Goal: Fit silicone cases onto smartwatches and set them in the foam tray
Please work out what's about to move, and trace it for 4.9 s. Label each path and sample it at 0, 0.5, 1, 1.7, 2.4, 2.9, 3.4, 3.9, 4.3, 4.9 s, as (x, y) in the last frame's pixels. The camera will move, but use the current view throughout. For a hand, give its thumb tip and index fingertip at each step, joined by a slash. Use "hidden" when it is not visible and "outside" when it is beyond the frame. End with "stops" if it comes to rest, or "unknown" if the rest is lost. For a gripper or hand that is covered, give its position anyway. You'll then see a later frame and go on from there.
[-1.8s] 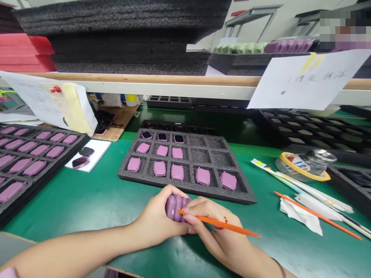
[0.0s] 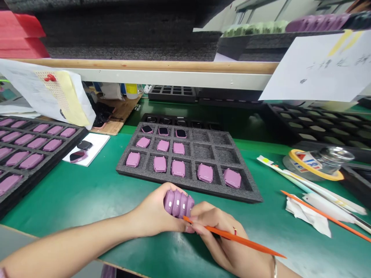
stack of purple smartwatches: (179, 205) (179, 204) (179, 204) (179, 204) (180, 204) (180, 204) (180, 205) (181, 206) (180, 206) (182, 212)
orange pry stick: (234, 238) (235, 241) (236, 234) (232, 243) (232, 238) (234, 244) (234, 250) (230, 253) (234, 229) (209, 224)
left hand: (196, 235)/(185, 199) (198, 234)/(183, 199) (201, 230)/(182, 198) (201, 233)/(182, 199) (199, 233)/(183, 200) (200, 235)/(183, 200) (201, 235)/(183, 200) (199, 238)/(182, 200) (201, 236)/(183, 200) (189, 195)/(190, 194)
right hand: (197, 225)/(195, 233) (195, 223)/(194, 230) (197, 218)/(194, 226) (192, 221)/(193, 230) (192, 217)/(194, 230) (193, 218)/(194, 231) (191, 221)/(197, 235) (191, 222)/(196, 238) (199, 212)/(198, 223) (187, 218)/(181, 193)

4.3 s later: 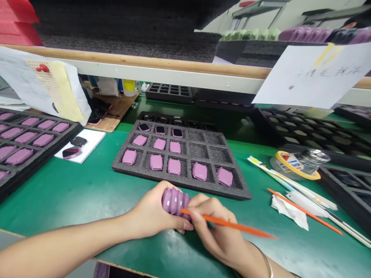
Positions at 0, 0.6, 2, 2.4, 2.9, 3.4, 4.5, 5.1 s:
stack of purple smartwatches: (176, 203) (179, 208) (176, 210) (176, 207) (170, 197) (174, 201) stops
orange pry stick: (228, 224) (204, 219) (272, 195) stops
folded white wipe: (307, 204) (307, 204) (307, 195) (328, 153) (251, 170) (201, 209) (194, 218) (188, 216)
left hand: (196, 231)/(179, 197) (186, 191)/(186, 191) (199, 245)/(187, 191) (194, 234)/(185, 195) (189, 223)/(177, 188) (188, 224)/(183, 196) stops
right hand: (195, 208)/(194, 219) (183, 214)/(179, 190) (297, 193)/(297, 191) (317, 152)/(325, 151) (246, 165)/(246, 165) (193, 206)/(186, 208) (195, 210)/(186, 211) (192, 210)/(185, 211)

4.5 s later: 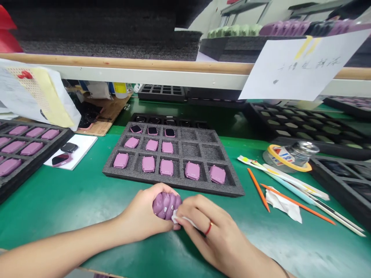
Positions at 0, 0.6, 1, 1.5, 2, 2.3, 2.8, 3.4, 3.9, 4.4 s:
stack of purple smartwatches: (166, 205) (167, 204) (166, 206) (166, 206) (166, 205) (165, 207) (162, 203) (165, 205) (162, 198) (163, 203)
folded white wipe: (183, 220) (178, 219) (177, 212) (189, 217) (184, 206) (197, 202) (255, 188) stops
crumpled white cloth: (283, 205) (283, 205) (283, 205) (283, 205) (283, 205) (283, 205) (283, 205) (296, 198) (168, 211) (183, 189)
left hand: (181, 227)/(177, 199) (180, 229)/(176, 199) (180, 228)/(175, 199) (178, 228)/(176, 199) (180, 230)/(176, 200) (178, 229)/(174, 199) (175, 224)/(171, 194) (177, 228)/(172, 196) (180, 222)/(172, 192) (180, 227)/(171, 192)
right hand: (185, 211)/(176, 213) (182, 211)/(176, 213) (182, 211)/(176, 212) (181, 214)/(177, 214) (182, 213)/(177, 214) (196, 199)/(191, 201) (285, 176)/(278, 181) (292, 185)/(289, 187) (172, 209)/(168, 212) (185, 191)/(181, 196)

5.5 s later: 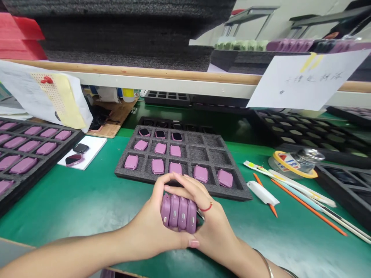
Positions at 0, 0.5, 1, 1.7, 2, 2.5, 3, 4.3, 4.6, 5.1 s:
stack of purple smartwatches: (179, 212) (181, 214) (186, 217) (181, 222) (184, 219) (185, 217) (185, 218) (182, 224) (182, 228) (183, 227)
left hand: (202, 245)/(176, 175) (205, 243)/(182, 181) (186, 200)/(188, 190) (199, 214)/(191, 197) (207, 250)/(188, 186) (174, 182)/(187, 193) (177, 184)/(189, 205) (211, 261)/(203, 219) (203, 254)/(201, 216) (196, 242)/(201, 214)
right hand: (170, 214)/(171, 181) (168, 218)/(172, 177) (170, 227)/(176, 186) (168, 238)/(184, 178) (171, 230)/(178, 181) (168, 235)/(187, 170) (170, 227)/(183, 172) (178, 265)/(187, 188) (226, 197)/(199, 168) (203, 193)/(174, 181)

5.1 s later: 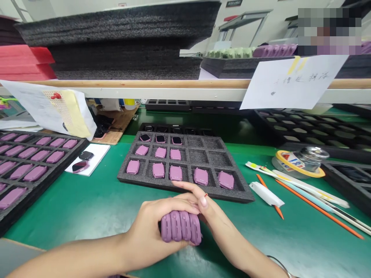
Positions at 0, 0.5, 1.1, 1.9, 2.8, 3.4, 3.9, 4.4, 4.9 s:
stack of purple smartwatches: (181, 228) (181, 222) (190, 220) (177, 215) (172, 209) (171, 218) (168, 211) (163, 211) (162, 204)
purple smartwatch: hidden hidden hidden hidden (185, 209) (188, 221) (184, 213) (183, 212) (218, 158)
left hand: (194, 243)/(199, 215) (193, 239)/(195, 209) (207, 265)/(185, 179) (202, 244)/(194, 207) (177, 196)/(189, 204) (172, 203)/(194, 210) (179, 206)/(189, 203) (172, 195)/(193, 213) (173, 190)/(178, 195)
right hand: (198, 193)/(173, 183) (194, 196)/(172, 187) (173, 228)/(188, 175) (189, 261)/(186, 185) (191, 212)/(193, 219) (216, 237)/(209, 234) (180, 246)/(180, 202) (183, 224)/(180, 193) (223, 153)/(217, 151)

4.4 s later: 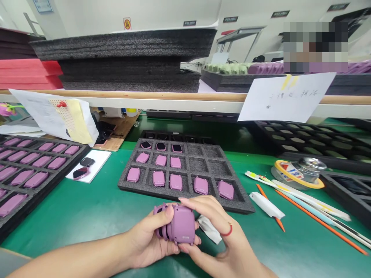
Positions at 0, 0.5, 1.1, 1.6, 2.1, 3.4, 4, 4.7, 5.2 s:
stack of purple smartwatches: (164, 222) (163, 214) (166, 222) (168, 226) (168, 227) (163, 221) (169, 222) (174, 231) (175, 230)
purple smartwatch: (184, 225) (218, 168) (214, 169) stops
purple smartwatch: hidden (171, 216) (173, 222) (178, 227) (177, 227) (198, 164) stops
left hand: (173, 206)/(193, 225) (174, 200)/(179, 206) (170, 195)/(181, 215) (174, 200)/(190, 217) (173, 200)/(187, 219) (176, 198)/(178, 217) (171, 193)/(183, 218) (172, 199)/(193, 224) (173, 201)/(191, 226)
right hand: (184, 236)/(181, 204) (223, 163)/(217, 161) (174, 238)/(179, 230) (226, 185)/(224, 195) (215, 264)/(190, 247) (200, 165)/(195, 157) (178, 229)/(181, 232) (212, 222)/(207, 222) (191, 268)/(178, 250)

